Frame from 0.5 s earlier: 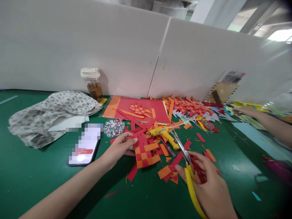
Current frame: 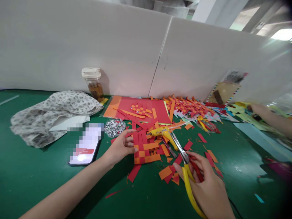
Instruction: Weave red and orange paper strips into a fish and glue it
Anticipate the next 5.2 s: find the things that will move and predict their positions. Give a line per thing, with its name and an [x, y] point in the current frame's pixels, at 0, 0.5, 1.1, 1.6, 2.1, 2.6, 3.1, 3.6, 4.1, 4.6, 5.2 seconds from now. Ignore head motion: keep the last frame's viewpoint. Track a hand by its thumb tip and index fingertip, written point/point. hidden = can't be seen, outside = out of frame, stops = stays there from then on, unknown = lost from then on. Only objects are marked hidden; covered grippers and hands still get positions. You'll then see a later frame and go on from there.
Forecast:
scissors with yellow and red handles: [185, 158] [181, 157] [175, 159] [173, 163] [169, 165] [165, 165] [165, 166] [167, 167] stops
red and orange woven paper fish: [144, 150] [144, 149] [145, 148] [142, 153] [142, 150] [145, 158] stops
left hand: [139, 150]/[136, 132] [139, 150]/[135, 134] [139, 142]/[138, 139] [144, 150]/[140, 137] [144, 147]/[142, 144] [149, 152]/[146, 150] stops
right hand: [179, 167]/[186, 156] [178, 168]/[185, 155] [172, 168]/[179, 155] [172, 173]/[176, 155] [164, 175]/[172, 159] [161, 176]/[168, 157] [162, 177]/[168, 158] [162, 178]/[168, 161] [164, 179]/[168, 162] [168, 179]/[169, 163] [167, 178]/[170, 162]

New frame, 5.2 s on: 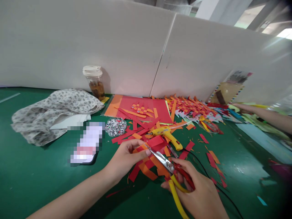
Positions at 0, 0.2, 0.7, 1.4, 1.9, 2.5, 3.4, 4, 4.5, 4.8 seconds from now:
scissors with yellow and red handles: [170, 167] [170, 167] [170, 167] [171, 167] [170, 166] [171, 166] [185, 160] [192, 158] [169, 172] [188, 159]
red and orange woven paper fish: [147, 160] [147, 160] [148, 160] [148, 160] [148, 160] [148, 160] [146, 157] [146, 151] [144, 153] [146, 153]
left hand: [152, 152]/[150, 150] [153, 151]/[149, 151] [152, 151]/[150, 152] [152, 150]/[150, 152] [152, 150]/[150, 151] [152, 150]/[149, 152] [150, 146]/[147, 149] [149, 149]/[144, 144] stops
right hand: [168, 179]/[171, 162] [169, 178]/[171, 163] [170, 178]/[172, 163] [169, 181]/[173, 162] [172, 178]/[173, 160] [172, 178]/[174, 160] [180, 171]/[184, 156] [183, 167]/[191, 152] [168, 185]/[168, 160] [183, 169]/[189, 155]

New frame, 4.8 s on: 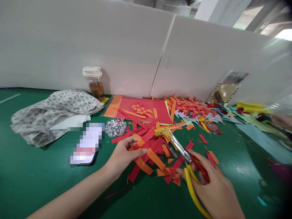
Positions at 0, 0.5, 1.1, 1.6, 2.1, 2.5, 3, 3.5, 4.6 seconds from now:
scissors with yellow and red handles: [188, 159] [184, 159] [165, 164] [162, 164] [164, 166] [165, 165] [166, 165] [181, 164] [164, 166]
red and orange woven paper fish: [145, 154] [145, 155] [149, 156] [151, 167] [151, 171] [150, 173] [150, 174] [144, 157] [147, 168]
left hand: [147, 150]/[142, 144] [144, 142]/[142, 141] [143, 141]/[140, 142] [152, 150]/[149, 153] [153, 150]/[150, 153] [153, 150]/[151, 152] [155, 155]/[153, 156] [143, 141]/[136, 143] [153, 154]/[147, 154]
right hand: [183, 170]/[188, 155] [181, 169]/[185, 154] [159, 173]/[168, 157] [155, 172]/[164, 156] [156, 175]/[163, 159] [162, 176]/[164, 161] [161, 175]/[164, 161] [174, 166]/[179, 156] [158, 176]/[165, 162]

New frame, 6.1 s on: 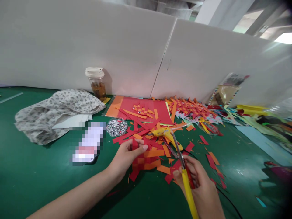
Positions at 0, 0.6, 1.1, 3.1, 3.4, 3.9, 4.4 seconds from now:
scissors with yellow and red handles: [183, 165] [185, 165] [205, 163] [216, 161] [224, 165] [185, 167] [187, 168]
red and orange woven paper fish: [144, 158] [159, 162] [162, 164] [167, 159] [156, 150] [159, 154] [160, 155]
left hand: [149, 147]/[145, 146] [153, 172]/[164, 180] [165, 209]/outside [164, 174]/[158, 169] [159, 164]/[154, 170] [158, 165]/[154, 173] [159, 169]/[153, 176]
right hand: [173, 168]/[180, 158] [170, 169]/[173, 161] [181, 167]/[187, 153] [183, 161]/[193, 149] [190, 158]/[202, 153] [161, 169]/[175, 160] [166, 169]/[177, 162]

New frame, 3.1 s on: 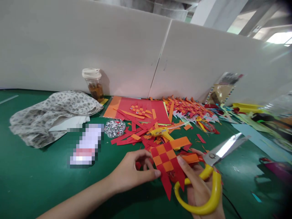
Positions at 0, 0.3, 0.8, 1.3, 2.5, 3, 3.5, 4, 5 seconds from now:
scissors with yellow and red handles: [211, 159] [219, 163] [181, 166] [183, 166] [216, 160] [196, 160] [204, 160] [193, 161] [169, 169]
red and orange woven paper fish: [164, 159] [154, 150] [157, 153] [157, 155] [130, 126] [148, 143] [137, 134] [150, 150] [153, 159]
left hand: [161, 173]/[155, 168] [157, 163]/[152, 170] [156, 165]/[151, 172] [156, 168]/[151, 176] [136, 136]/[134, 144] [153, 156]/[152, 160] [145, 145]/[143, 154] [156, 159]/[155, 158] [148, 148]/[148, 150]
right hand: [180, 159]/[189, 148] [187, 157]/[198, 152] [159, 169]/[172, 159] [164, 168]/[175, 161] [189, 160]/[202, 156] [171, 164]/[181, 154] [178, 161]/[188, 153] [166, 166]/[177, 156] [160, 180]/[171, 161]

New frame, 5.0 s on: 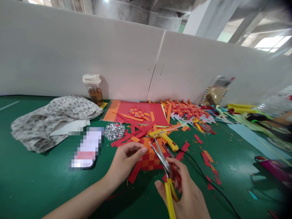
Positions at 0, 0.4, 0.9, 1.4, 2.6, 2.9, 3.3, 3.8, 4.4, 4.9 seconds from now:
scissors with yellow and red handles: [167, 168] [162, 168] [164, 169] [163, 171] [164, 172] [167, 171] [183, 164] [180, 166] [190, 165] [199, 166]
red and orange woven paper fish: [151, 159] [152, 165] [152, 170] [152, 177] [151, 182] [151, 181] [153, 179] [153, 176] [159, 179] [162, 174]
left hand: [147, 149]/[147, 151] [151, 154]/[150, 157] [153, 156]/[152, 159] [154, 157]/[151, 159] [153, 156]/[152, 160] [153, 159]/[152, 162] [153, 157]/[152, 161] [150, 151]/[145, 153] [144, 145]/[140, 148] [144, 146]/[139, 141]
right hand: [160, 180]/[169, 161] [156, 179]/[164, 161] [156, 178]/[163, 161] [155, 179]/[163, 164] [159, 184]/[164, 170] [160, 179]/[165, 168] [170, 171]/[179, 160] [166, 175]/[172, 160] [170, 174]/[180, 160] [176, 170]/[185, 159]

